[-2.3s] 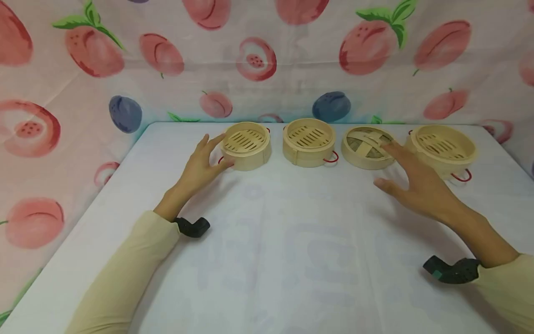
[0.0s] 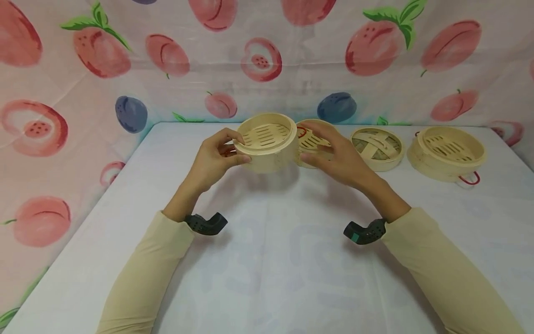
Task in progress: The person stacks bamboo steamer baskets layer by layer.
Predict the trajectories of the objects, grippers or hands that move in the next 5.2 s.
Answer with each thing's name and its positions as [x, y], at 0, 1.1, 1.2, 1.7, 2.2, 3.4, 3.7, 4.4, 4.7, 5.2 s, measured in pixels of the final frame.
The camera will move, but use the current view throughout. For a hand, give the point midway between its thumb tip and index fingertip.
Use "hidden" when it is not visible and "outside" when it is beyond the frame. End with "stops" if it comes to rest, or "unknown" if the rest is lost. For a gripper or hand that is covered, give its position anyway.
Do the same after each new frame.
bamboo steamer basket with red handles: [268, 142] [307, 168] [311, 173] [325, 193] [331, 205] stops
left hand: [248, 151] [284, 176] [288, 180] [301, 199] [307, 211] [291, 166] [289, 150] [295, 142] [295, 146] [288, 149]
right hand: [302, 141] [332, 174] [336, 180] [350, 206] [356, 222] [357, 216] [358, 215] [359, 210] stops

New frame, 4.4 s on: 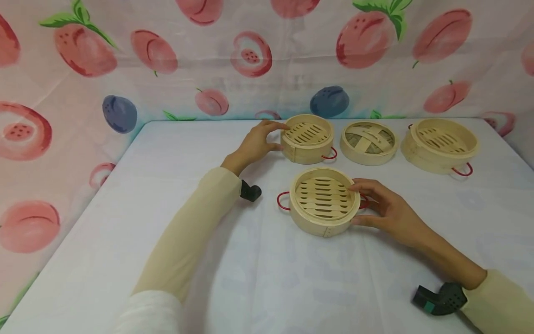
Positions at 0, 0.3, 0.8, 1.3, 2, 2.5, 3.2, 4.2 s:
bamboo steamer basket with red handles: [307, 138] [305, 139] [296, 140] [288, 132] [300, 141] [313, 156] [328, 176] [332, 187]
left hand: [288, 139] [287, 143] [281, 145] [272, 139] [275, 150] [285, 162] [298, 180] [302, 193]
right hand: [352, 206] [352, 205] [352, 205] [352, 204] [354, 201] [355, 199] [363, 194] [361, 196]

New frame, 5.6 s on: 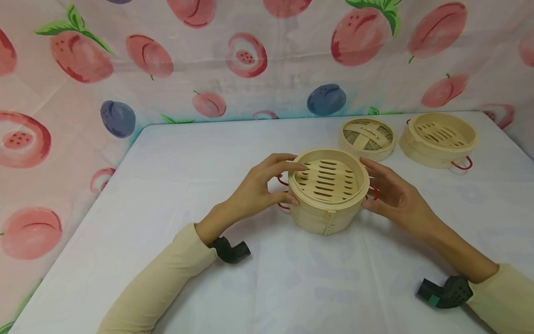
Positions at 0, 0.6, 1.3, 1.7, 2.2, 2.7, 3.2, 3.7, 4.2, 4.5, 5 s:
bamboo steamer basket with red handles: [440, 140] [440, 140] [440, 140] [440, 140] [440, 140] [438, 140] [441, 142] [441, 144] [441, 132] [433, 126] [419, 123]

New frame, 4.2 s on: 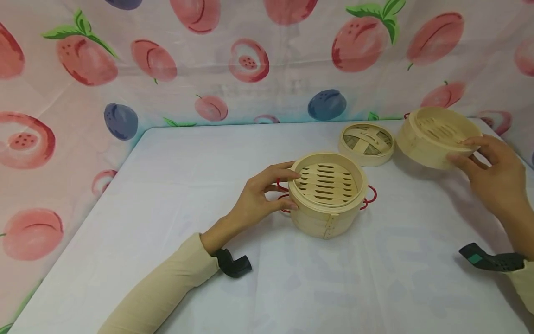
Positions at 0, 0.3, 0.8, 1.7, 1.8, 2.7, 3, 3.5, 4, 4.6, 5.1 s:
bamboo steamer basket with red handles: [439, 137] [432, 131] [417, 128] [364, 148] [358, 151] [336, 164] [334, 166] [333, 168] stops
left hand: [298, 193] [298, 191] [298, 189] [298, 186] [298, 185] [295, 180] [295, 178] [294, 177] stops
right hand: [454, 150] [450, 144] [439, 139] [390, 158] [385, 161] [365, 176] [365, 180] [364, 184] [363, 186] [370, 181] [373, 177]

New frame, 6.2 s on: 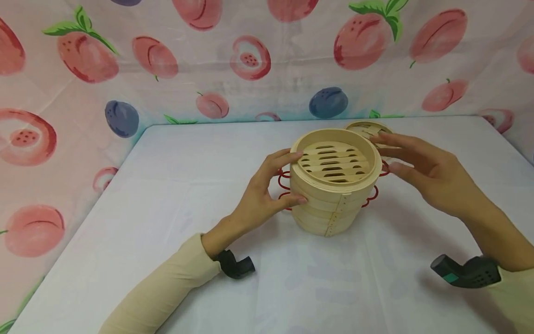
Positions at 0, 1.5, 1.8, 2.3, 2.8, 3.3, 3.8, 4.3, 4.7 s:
woven bamboo steamer lid: [370, 134] [373, 140] [374, 142] [378, 135] [384, 120] [385, 112] [373, 120] [364, 125] [360, 128]
right hand: [386, 155] [383, 160] [384, 161] [388, 150] [403, 134] [408, 129] [401, 136] [393, 140] [389, 143]

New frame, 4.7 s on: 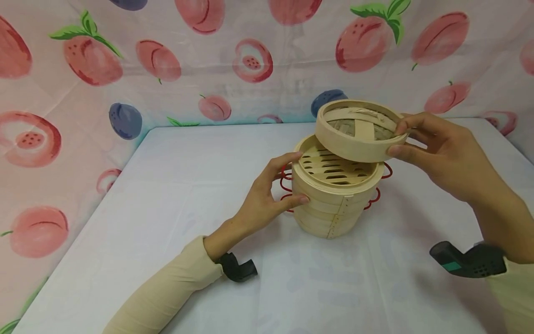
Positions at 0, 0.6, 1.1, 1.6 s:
woven bamboo steamer lid: [361, 130] [352, 136] [346, 142] [340, 151]
right hand: [391, 145] [385, 152] [382, 160] [380, 168]

